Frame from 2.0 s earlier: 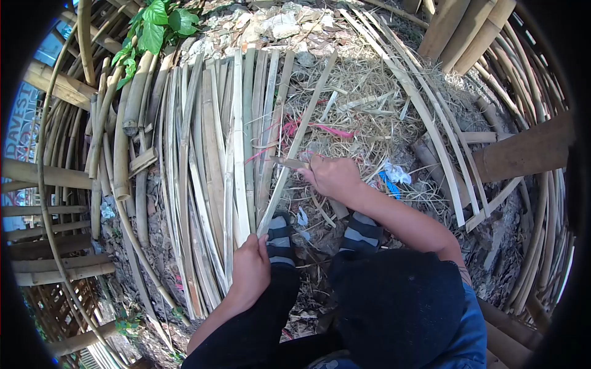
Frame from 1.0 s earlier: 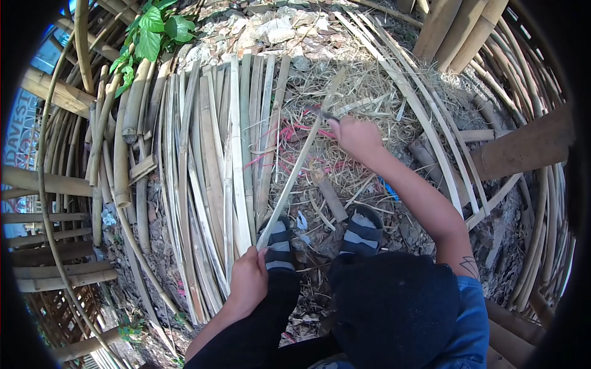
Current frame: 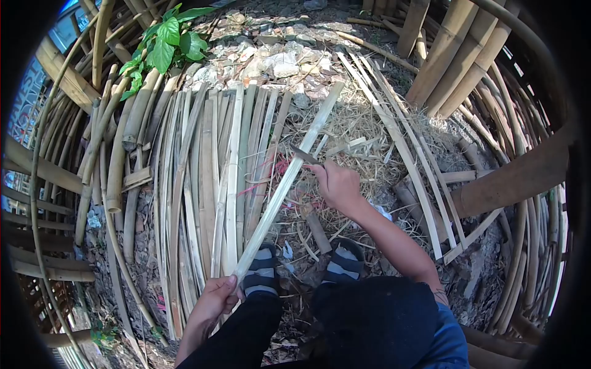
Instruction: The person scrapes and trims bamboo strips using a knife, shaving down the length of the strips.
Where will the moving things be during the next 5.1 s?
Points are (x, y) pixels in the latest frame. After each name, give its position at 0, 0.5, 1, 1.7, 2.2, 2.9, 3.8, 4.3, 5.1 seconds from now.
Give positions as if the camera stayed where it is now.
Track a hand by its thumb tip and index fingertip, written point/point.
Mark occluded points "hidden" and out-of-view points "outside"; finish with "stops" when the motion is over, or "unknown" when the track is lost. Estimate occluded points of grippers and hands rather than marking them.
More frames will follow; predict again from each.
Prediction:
long pale bamboo strip: (286, 182) (286, 187) (147, 282) hidden hidden (130, 295) (157, 215) (184, 165) (182, 323)
knife with green handle: (311, 160) (348, 156) hidden hidden hidden (416, 55) (387, 39) (376, 52) (497, 39)
left hand: (233, 273)/(241, 296) (228, 278)/(231, 301) (196, 245)/(190, 262) unknown
right hand: (309, 173)/(325, 177) (352, 162)/(360, 168) (380, 182)/(398, 184) (507, 230)/(500, 219) unknown

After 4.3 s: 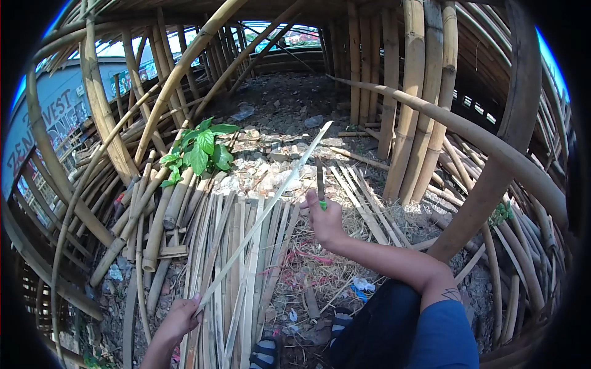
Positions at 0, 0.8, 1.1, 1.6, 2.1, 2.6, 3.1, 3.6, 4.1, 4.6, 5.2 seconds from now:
long pale bamboo strip: (250, 232) (260, 263) (244, 250) (247, 265) (245, 261) (241, 266) (238, 272) (229, 274) (245, 287) (247, 287) (252, 278)
knife with green handle: (320, 191) (315, 198) (262, 220) (283, 208) (280, 209) (294, 201) (270, 245) (278, 235) (290, 222) stops
left hand: (197, 293)/(200, 321) (252, 273)/(246, 266) (243, 261)/(247, 270) (250, 272)/(245, 284) (245, 273)/(243, 288) (241, 279)/(239, 296) (230, 272)/(242, 305) (228, 271)/(241, 285) (185, 252)/(250, 259) (163, 251)/(233, 250) (243, 279)/(259, 276)
right hand: (310, 192)/(302, 210) (298, 199)/(278, 214) (268, 227)/(278, 231) (285, 215)/(304, 220) (278, 223)/(299, 219) (293, 205)/(312, 207) (270, 249)/(292, 244) (261, 255)/(275, 248) (268, 231)/(272, 244) (272, 234)/(281, 249) (273, 233)/(279, 246)

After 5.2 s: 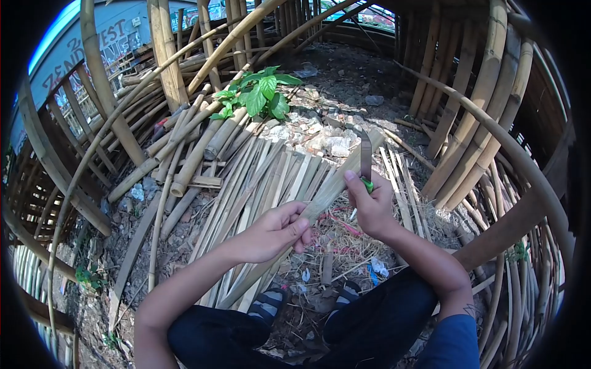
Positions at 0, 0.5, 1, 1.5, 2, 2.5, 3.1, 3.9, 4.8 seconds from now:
long pale bamboo strip: (309, 214) (300, 197) (293, 203) (304, 198) (310, 187) (302, 202) (292, 199) stops
knife with green handle: (366, 173) (307, 207) (365, 131) (334, 190) (332, 174) (381, 143) (357, 148) (359, 138) (341, 165)
left hand: (303, 211)/(313, 216) (298, 196)/(296, 216) (290, 193)/(293, 217) (306, 191)/(306, 208) (307, 186)/(305, 207) (299, 196)/(296, 220) (290, 191)/(285, 219) (284, 193)/(280, 222) (282, 190)/(277, 220)
right hand: (347, 175)/(346, 190) (305, 214)/(333, 206) (347, 152)/(370, 159) (336, 193)/(356, 188) (326, 183)/(357, 181) (384, 152)/(383, 163) (356, 155)/(372, 163) (357, 148)/(370, 161) (339, 169)/(359, 171)

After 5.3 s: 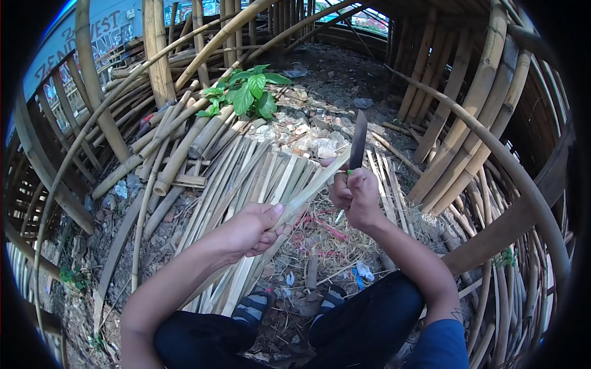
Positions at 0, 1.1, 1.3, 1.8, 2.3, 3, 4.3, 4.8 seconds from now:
long pale bamboo strip: (284, 215) (282, 202) (263, 172) (280, 177) (278, 167) (292, 173) (321, 206) (309, 207)
knife with green handle: (356, 159) (428, 157) (381, 148) (260, 210) (277, 190) (324, 167) (392, 165) (358, 175)
left hand: (283, 201)/(278, 229) (249, 234)/(237, 244) (236, 210)/(232, 222) (252, 213)/(261, 214) (251, 209)/(253, 197) (256, 218)/(258, 204) (253, 266)/(260, 256) (247, 264)/(252, 253)
right hand: (352, 165)/(328, 173) (440, 150)/(413, 149) (383, 159)/(366, 171) (262, 220)/(282, 219) (276, 197)/(296, 197) (320, 175)/(338, 178) (394, 169)/(403, 177) (363, 180)/(366, 195)

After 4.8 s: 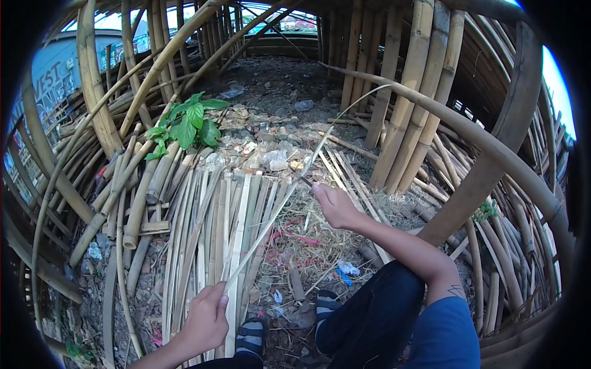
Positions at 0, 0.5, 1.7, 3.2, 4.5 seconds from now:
long pale bamboo strip: (266, 229) (253, 232) (261, 209) (261, 201) (265, 199)
knife with green handle: (308, 183) (337, 161) (274, 210) (289, 172) (277, 207)
left hand: (224, 299)/(226, 287) (217, 293)/(218, 285) (239, 259)/(242, 262) (239, 252)/(232, 261) (239, 252)/(233, 262)
right hand: (314, 186)/(322, 200) (340, 160)/(340, 179) (283, 218)/(289, 224) (293, 179)/(304, 186) (279, 213)/(296, 212)

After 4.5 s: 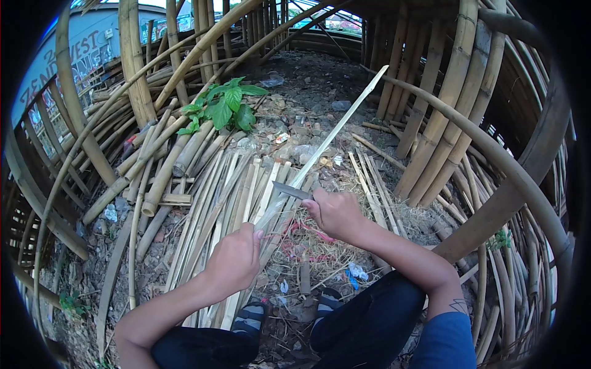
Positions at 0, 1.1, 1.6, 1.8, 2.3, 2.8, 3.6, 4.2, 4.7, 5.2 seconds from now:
long pale bamboo strip: (294, 184) (287, 189) (292, 188) (294, 189) (303, 197) (311, 219) (306, 221) (284, 206) (316, 194) (323, 203)
knife with green handle: (303, 195) (302, 189) (317, 182) (325, 176) (350, 167) (381, 167) (402, 173) (351, 175) (383, 150) (402, 151)
left hand: (259, 231)/(251, 240) (253, 234)/(245, 244) (256, 236)/(247, 246) (257, 239)/(248, 248) (258, 255)/(246, 259) (244, 283)/(234, 284) (237, 282)/(230, 289) (240, 251)/(230, 255) (272, 241)/(254, 228) (253, 248)/(251, 256)
right hand: (304, 201)/(321, 203) (301, 198)/(319, 202) (317, 188)/(333, 191) (327, 184)/(341, 188) (353, 174)/(363, 181) (382, 173)/(389, 183) (407, 170)/(406, 184) (332, 177)/(335, 194) (367, 146)/(368, 161) (387, 146)/(387, 156)

